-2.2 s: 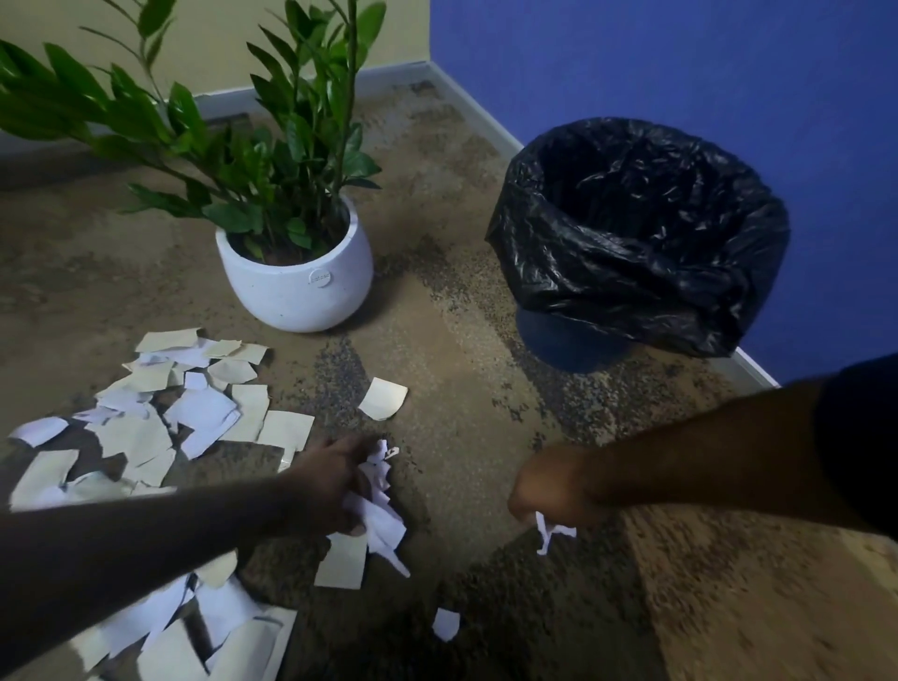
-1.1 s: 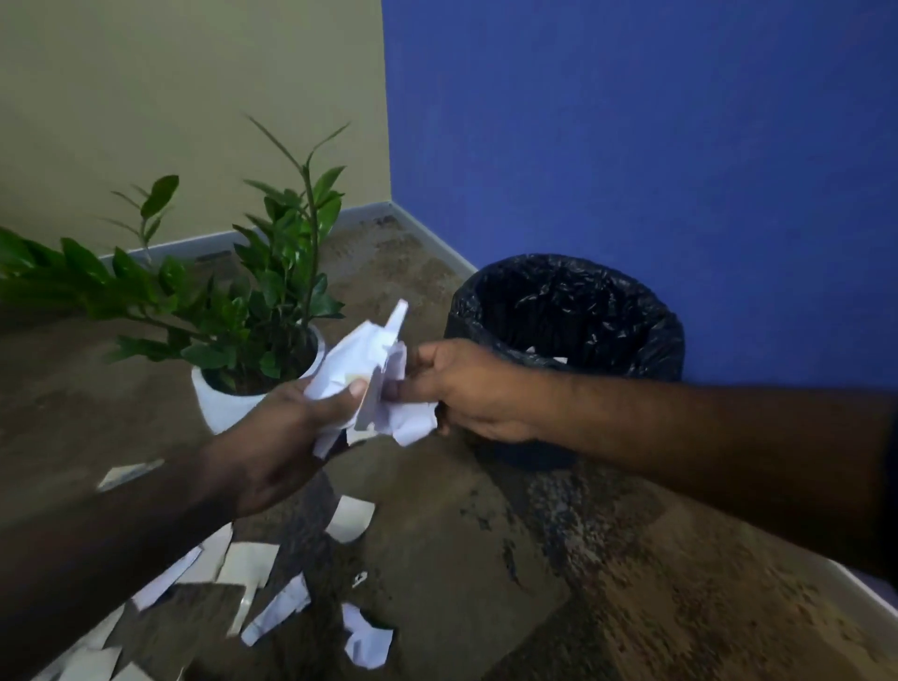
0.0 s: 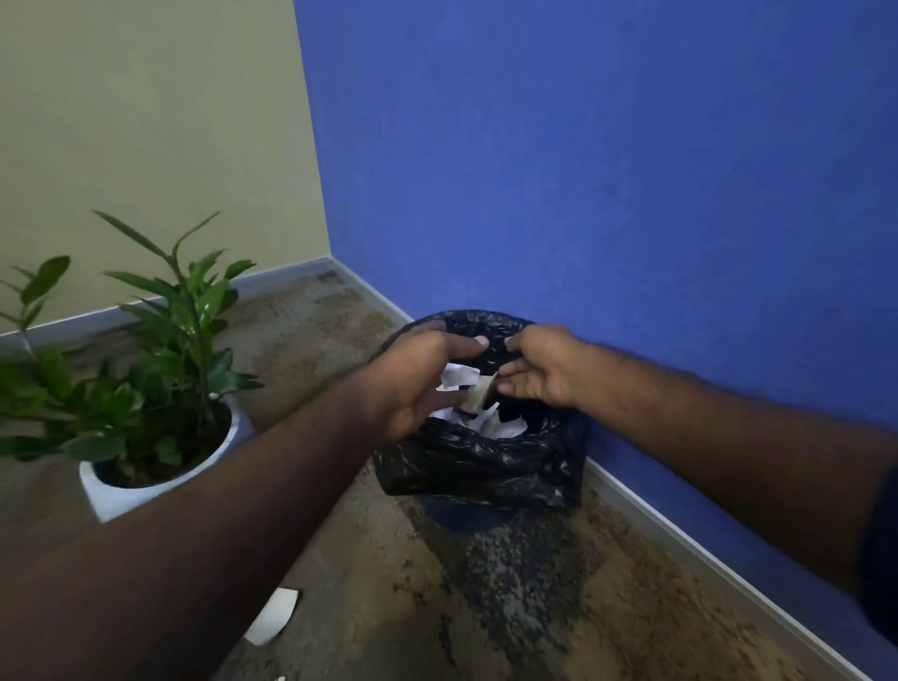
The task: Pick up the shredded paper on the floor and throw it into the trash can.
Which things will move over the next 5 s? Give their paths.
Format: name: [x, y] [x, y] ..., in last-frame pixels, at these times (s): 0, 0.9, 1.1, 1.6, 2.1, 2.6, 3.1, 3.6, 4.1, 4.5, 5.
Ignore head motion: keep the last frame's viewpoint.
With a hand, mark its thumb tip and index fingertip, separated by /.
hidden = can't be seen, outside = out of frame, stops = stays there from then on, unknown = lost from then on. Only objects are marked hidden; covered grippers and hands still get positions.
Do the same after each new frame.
bunch of cream and white paper scraps: hidden hidden hidden hidden hidden outside outside [279, 630] [280, 680] [301, 673] outside
left hand: [488, 344]/[464, 331] [192, 580]/[202, 563] outside outside outside outside outside outside/[205, 672] outside/[208, 679] outside outside
right hand: [510, 346]/[501, 350] [283, 425]/[285, 429] [262, 560]/[259, 558] outside outside outside outside [259, 662]/[235, 577] outside outside/[273, 675] outside

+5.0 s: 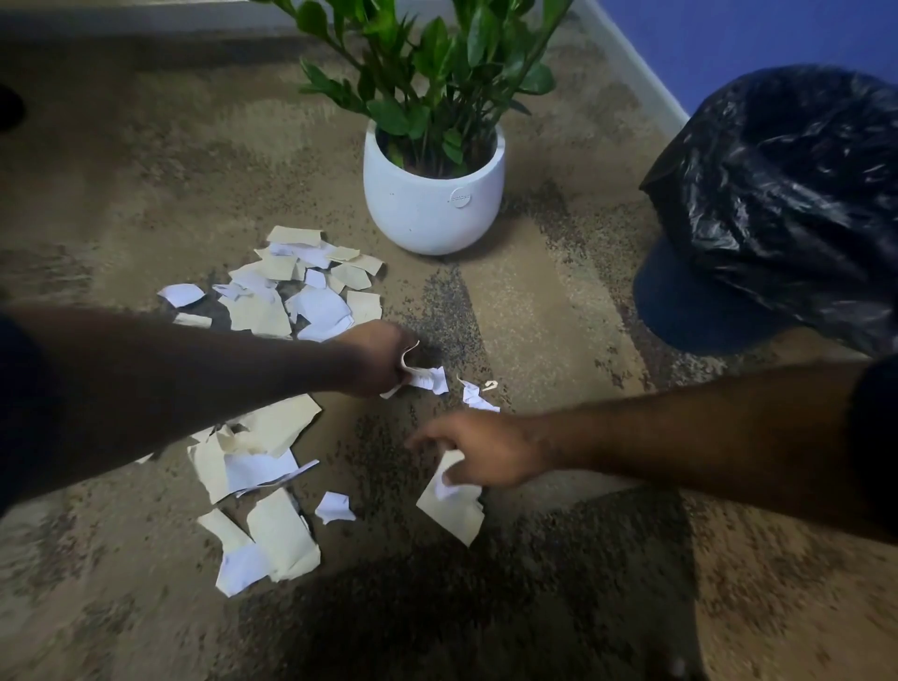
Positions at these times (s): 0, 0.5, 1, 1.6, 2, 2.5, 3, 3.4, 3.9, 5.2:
bunch of torn paper scraps: [421, 374] [423, 371] [426, 367] [429, 344] [439, 329] [547, 242] outside [803, 210] [803, 210] hidden
bunch of cream and white paper scraps: [452, 484] [479, 528] [482, 434] [495, 383] [608, 224] [859, 180] [862, 242] [862, 242] [862, 242] hidden
left hand: [419, 381]/[396, 377] [399, 376]/[395, 373] [411, 371]/[403, 370] [424, 348]/[412, 347] [433, 339]/[431, 333] [596, 241]/[558, 254] outside outside [891, 131]/outside [295, 345]/[291, 301]
right hand: [445, 474]/[412, 437] [467, 510]/[447, 491] [470, 419]/[467, 410] [498, 367]/[487, 350] [621, 200]/[611, 178] outside/[897, 119] [896, 141]/[872, 155] outside outside [408, 328]/[409, 314]

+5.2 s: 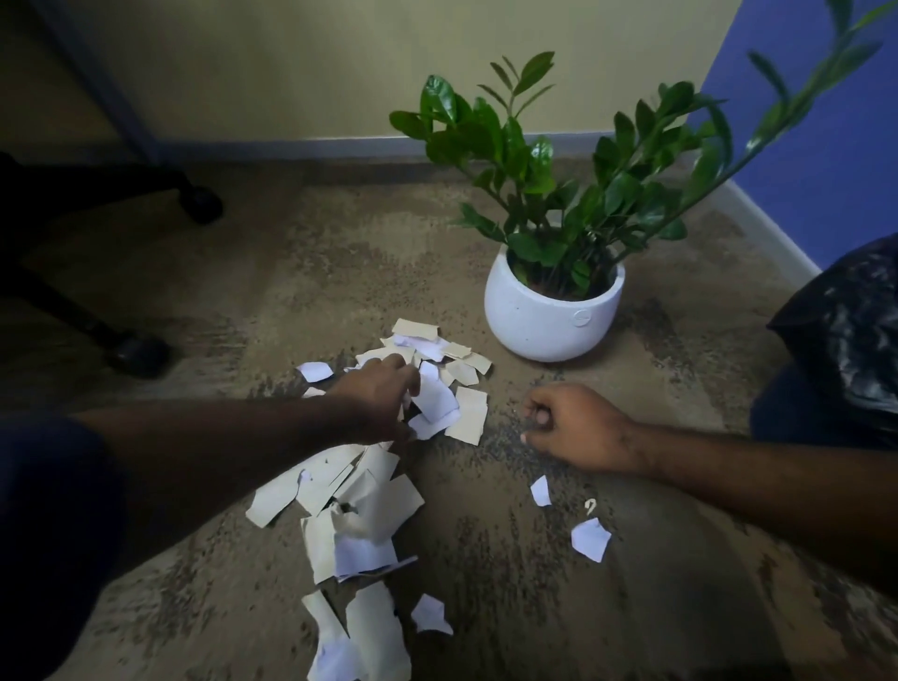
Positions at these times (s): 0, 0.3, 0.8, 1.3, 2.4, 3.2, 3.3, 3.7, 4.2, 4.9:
bunch of white paper scraps: [417, 344] [417, 344] [430, 345] [441, 369] [486, 388] [606, 375] [630, 368] [732, 356] outside outside
bunch of cream paper scraps: [467, 407] [467, 407] [464, 395] [495, 388] [583, 524] outside outside outside outside outside
left hand: [412, 435]/[413, 392] [418, 402]/[410, 365] [437, 400]/[445, 323] [440, 398]/[442, 371] [487, 385]/[487, 380] [597, 374]/[605, 369] [620, 367]/[630, 359] [723, 353]/[740, 336] outside outside
right hand: [525, 436]/[527, 422] [473, 439]/[486, 367] [455, 433]/[444, 365] [511, 394]/[494, 396] [585, 532]/[557, 508] [785, 291]/[802, 271] [881, 248]/outside outside outside outside

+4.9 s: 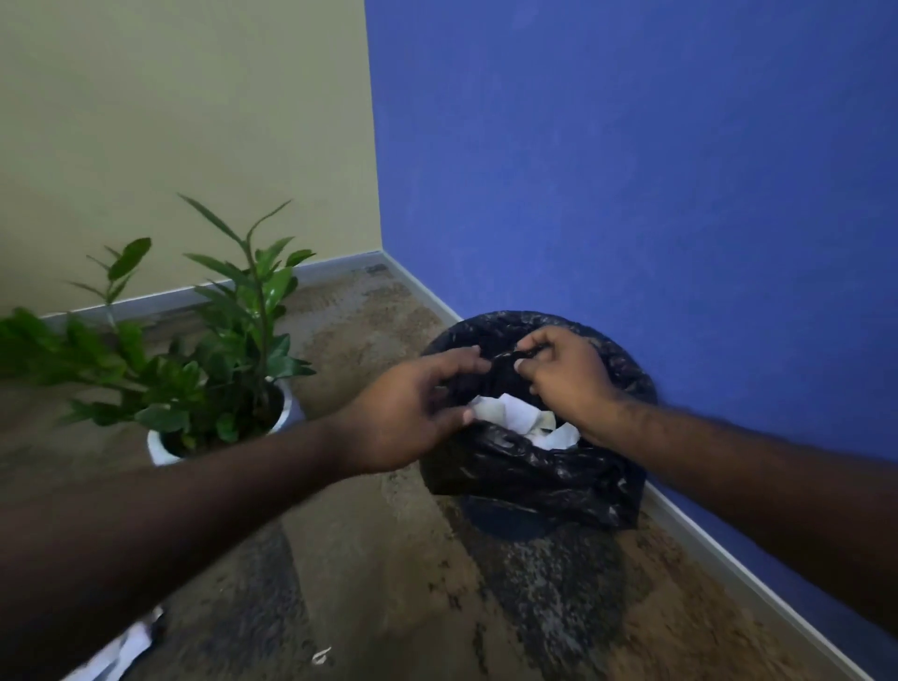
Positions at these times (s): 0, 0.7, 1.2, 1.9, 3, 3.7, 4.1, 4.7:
bunch of torn paper scraps: hidden outside outside outside [62, 626] [131, 596] [196, 564] [431, 372]
bunch of cream and white paper scraps: hidden [106, 649] [106, 649] [87, 664] [147, 647] [223, 541] [297, 444] [531, 358]
left hand: [471, 409]/[492, 363] outside outside outside [54, 633]/[61, 632] [115, 634]/[150, 567] [190, 596]/[213, 546] [446, 390]/[442, 354]
right hand: [518, 361]/[519, 350] [298, 610]/[269, 581] [220, 664]/[189, 630] outside/[53, 617] [173, 640]/[166, 630] [234, 544]/[237, 540] [314, 443]/[321, 444] [523, 362]/[530, 352]

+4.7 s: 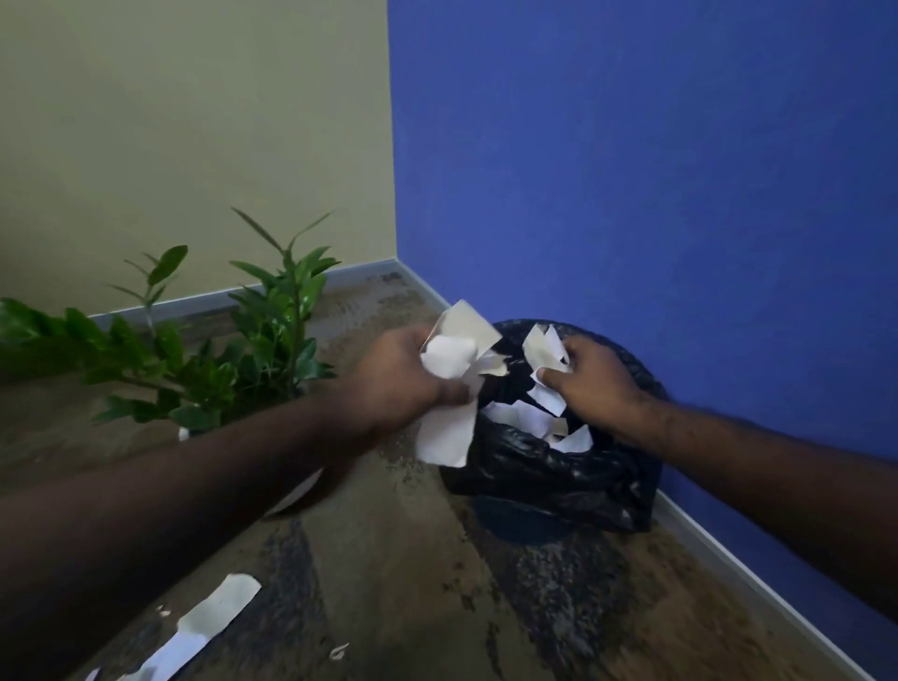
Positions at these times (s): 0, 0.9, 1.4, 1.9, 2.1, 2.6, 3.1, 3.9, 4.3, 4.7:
bunch of torn paper scraps: [453, 376] [517, 415] hidden hidden hidden hidden hidden hidden hidden hidden
bunch of cream and white paper scraps: [547, 365] [565, 432] hidden hidden hidden hidden hidden hidden hidden hidden
bunch of white paper scraps: hidden hidden outside outside outside outside outside outside outside [77, 633]
bunch of cream and white paper scraps: [210, 612] [210, 612] [210, 612] [210, 612] [210, 612] [209, 624] outside outside [169, 625] [265, 515]
left hand: [468, 394]/[464, 360] [517, 365]/[511, 365] [291, 496]/[294, 483] outside/[77, 618] outside/[46, 598] outside outside outside outside [63, 645]/[65, 631]
right hand: [539, 369]/[545, 359] [555, 348]/[552, 362] [419, 371]/[425, 377] [251, 586]/[259, 590] [201, 634]/[207, 633] [199, 663]/[198, 578] outside/[75, 675] outside [165, 635]/[165, 633] [248, 530]/[253, 524]

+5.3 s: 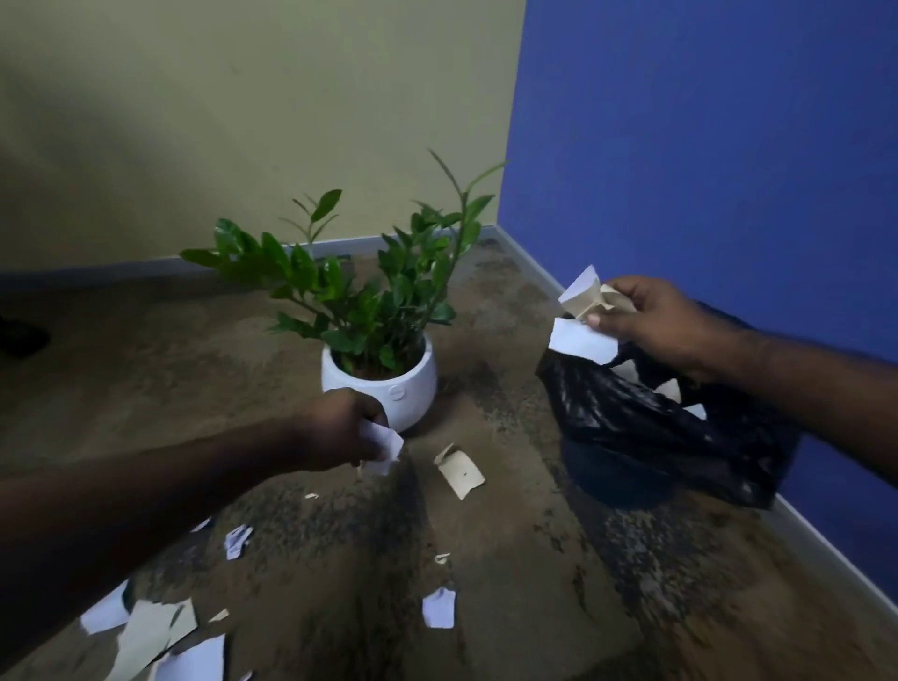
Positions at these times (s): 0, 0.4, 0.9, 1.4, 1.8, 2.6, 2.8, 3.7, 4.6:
bunch of white paper scraps: [380, 445] [561, 339] [653, 354] [630, 374] hidden hidden hidden hidden hidden
bunch of cream and white paper scraps: [589, 316] [671, 345] [674, 397] [674, 397] hidden hidden hidden hidden hidden
bunch of torn paper scraps: hidden hidden hidden outside outside outside [237, 620] [250, 558] [328, 450]
bunch of cream and white paper scraps: hidden hidden hidden hidden outside outside outside outside [438, 415]
left hand: [385, 452]/[375, 443] [571, 354]/[561, 341] [672, 358]/[655, 300] [497, 393]/[510, 375] [227, 658]/[264, 561] outside/[247, 672] [237, 622]/[235, 611] [259, 567]/[237, 560] [335, 457]/[315, 456]
right hand: [588, 318]/[584, 311] [664, 352]/[673, 310] [691, 340]/[690, 321] [610, 320]/[605, 317] [469, 442]/[459, 441] [333, 664]/[317, 636] outside outside [442, 410]/[451, 426]

